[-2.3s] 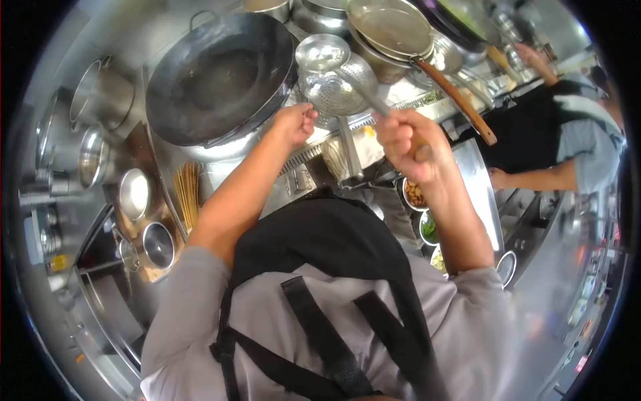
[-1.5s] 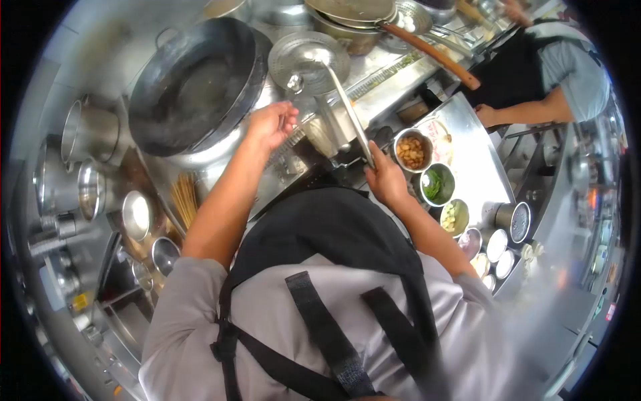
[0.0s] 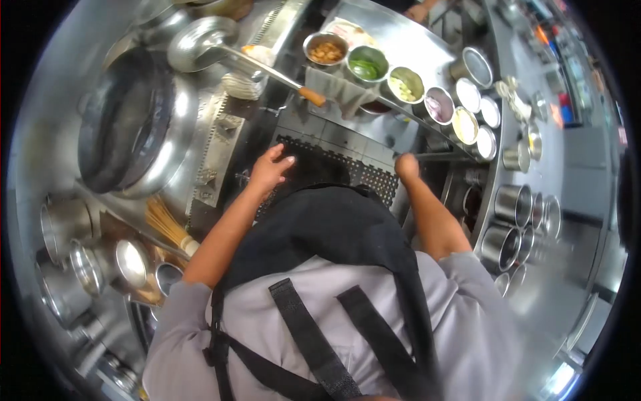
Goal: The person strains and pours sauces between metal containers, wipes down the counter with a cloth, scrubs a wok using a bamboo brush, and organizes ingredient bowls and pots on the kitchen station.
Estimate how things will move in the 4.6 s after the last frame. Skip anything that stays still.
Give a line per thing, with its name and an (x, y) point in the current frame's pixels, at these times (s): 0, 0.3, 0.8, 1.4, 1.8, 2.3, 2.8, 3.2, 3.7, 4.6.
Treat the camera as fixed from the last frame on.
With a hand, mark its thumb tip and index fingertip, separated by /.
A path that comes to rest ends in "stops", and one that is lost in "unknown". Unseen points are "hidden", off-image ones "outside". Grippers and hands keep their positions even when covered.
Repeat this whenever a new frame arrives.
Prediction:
metal serving spoon: hidden hidden (368, 131) (372, 140) (366, 127) (343, 99) (335, 101) (341, 80) (344, 52) (337, 54)
beige wiping cloth: (335, 92) (335, 92) (337, 97) (339, 100) (356, 104) (361, 104) (348, 115) (345, 124) (332, 95) (332, 95)
left hand: (291, 158)/(279, 144) (324, 115)/(313, 113) (340, 98)/(342, 101) (333, 95)/(336, 96) (361, 109)/(364, 102) (367, 101)/(367, 105) (357, 115)/(353, 114) (351, 126)/(348, 124) (339, 90)/(339, 86) (385, 20)/(377, 18)
right hand: (393, 158)/(395, 158) (365, 127)/(363, 129) (380, 138)/(379, 142) (401, 158)/(399, 163) (388, 141)/(386, 147) (365, 132)/(364, 136) (351, 103)/(351, 103) (350, 68)/(347, 72) (352, 44)/(346, 51) (376, 243)/(378, 240)

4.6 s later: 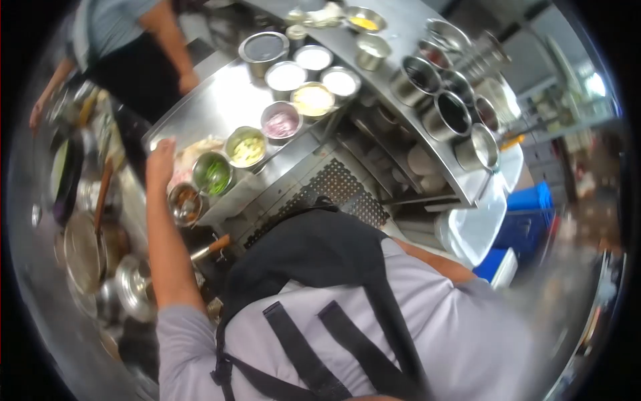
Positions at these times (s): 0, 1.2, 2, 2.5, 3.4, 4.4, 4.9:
teal rag: hidden (492, 151) (491, 167) (490, 178) stops
left hand: (174, 143)/(171, 143) (361, 139)/(357, 134) (453, 116)/(444, 116) (477, 153)/(473, 142) (472, 140)/(463, 134) (462, 191)/(453, 177) (379, 161)/(382, 147)
right hand: (373, 238)/(372, 231) (497, 162)/(499, 155) (526, 146)/(527, 140) (516, 114)/(516, 107) (513, 124)/(513, 117) (508, 107)/(508, 101) (497, 96)/(497, 91)

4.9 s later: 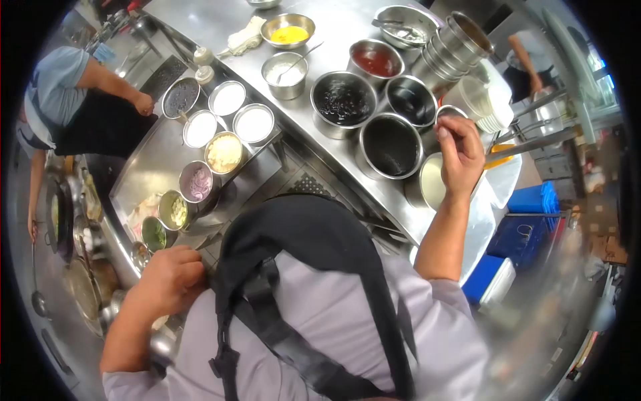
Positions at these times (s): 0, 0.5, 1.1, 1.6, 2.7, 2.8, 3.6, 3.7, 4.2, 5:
large steel pot of dark sauce: (389, 146) (389, 146) (389, 146) (389, 146) (389, 146) (389, 146) (389, 146) (389, 146) (385, 153) (299, 195)
left hand: (202, 285)/(193, 280) (208, 176)/(210, 175) (163, 124)/(164, 122) (182, 143)/(180, 141) (131, 187)/(129, 182) (133, 165)/(134, 159) (359, 146)/(357, 148) (368, 147)/(366, 150) (364, 158)/(366, 155) (270, 210)/(273, 206)
right hand: (444, 129)/(443, 121) (364, 201)/(361, 195) (296, 187)/(292, 184) (292, 196)/(291, 191) (433, 284)/(435, 286) (463, 269)/(459, 271) (433, 214)/(428, 206) (457, 199)/(452, 191) (454, 181)/(450, 173) (412, 125)/(407, 128)

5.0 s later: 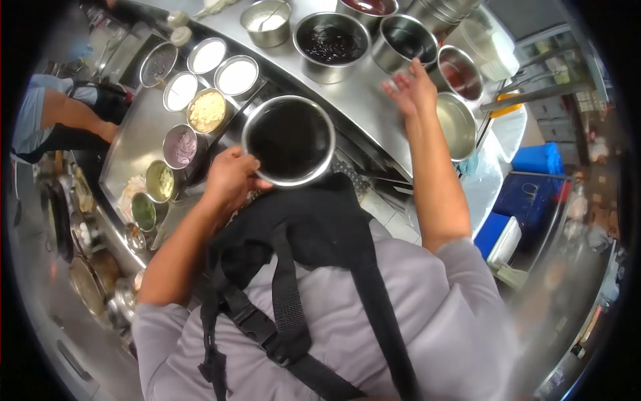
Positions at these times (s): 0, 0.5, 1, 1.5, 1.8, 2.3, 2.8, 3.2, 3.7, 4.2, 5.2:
large steel pot of dark sauce: (288, 141) (183, 193) (159, 225) (156, 231) (140, 229) (100, 207) (100, 183) stops
steel pot of glossy black sauce: (406, 44) (402, 50) (393, 80) (377, 98) (349, 130) (277, 128) (215, 138) (128, 152) (78, 210) (89, 228) (90, 218)
left hand: (257, 161)/(259, 157) (166, 224)/(166, 219) (152, 253)/(151, 245) (153, 256)/(150, 253) (143, 258)/(139, 256) (101, 235)/(102, 233) (101, 201)/(102, 200) (103, 194)/(104, 192) (119, 222)/(121, 223) (126, 237)/(131, 233) (114, 238)/(116, 238)
right hand: (413, 61)/(408, 67) (402, 65)/(407, 64) (398, 96)/(406, 93) (396, 122)/(398, 118) (388, 149)/(387, 142) (332, 134)/(330, 132) (271, 139)/(272, 137) (166, 129)/(166, 127) (102, 172)/(103, 172) (108, 192)/(108, 191) (257, 185)/(261, 179)

